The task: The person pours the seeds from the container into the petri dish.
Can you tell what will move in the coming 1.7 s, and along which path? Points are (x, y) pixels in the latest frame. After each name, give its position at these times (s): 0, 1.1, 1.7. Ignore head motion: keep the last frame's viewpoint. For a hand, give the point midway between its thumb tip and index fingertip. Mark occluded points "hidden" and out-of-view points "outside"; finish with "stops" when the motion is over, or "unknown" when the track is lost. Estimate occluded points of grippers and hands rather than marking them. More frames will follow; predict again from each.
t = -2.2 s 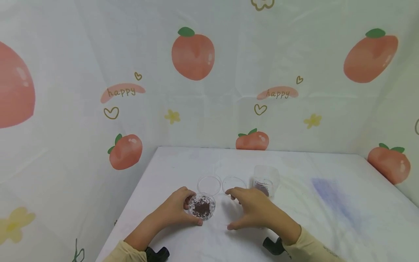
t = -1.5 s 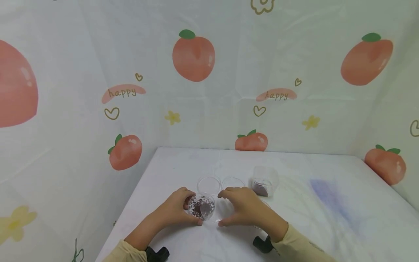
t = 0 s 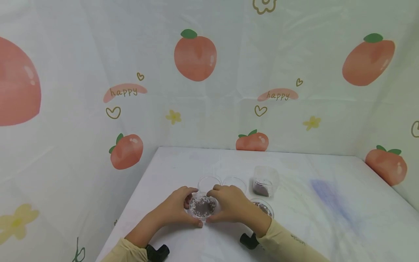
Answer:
right hand: (205, 210) (206, 211) (227, 201)

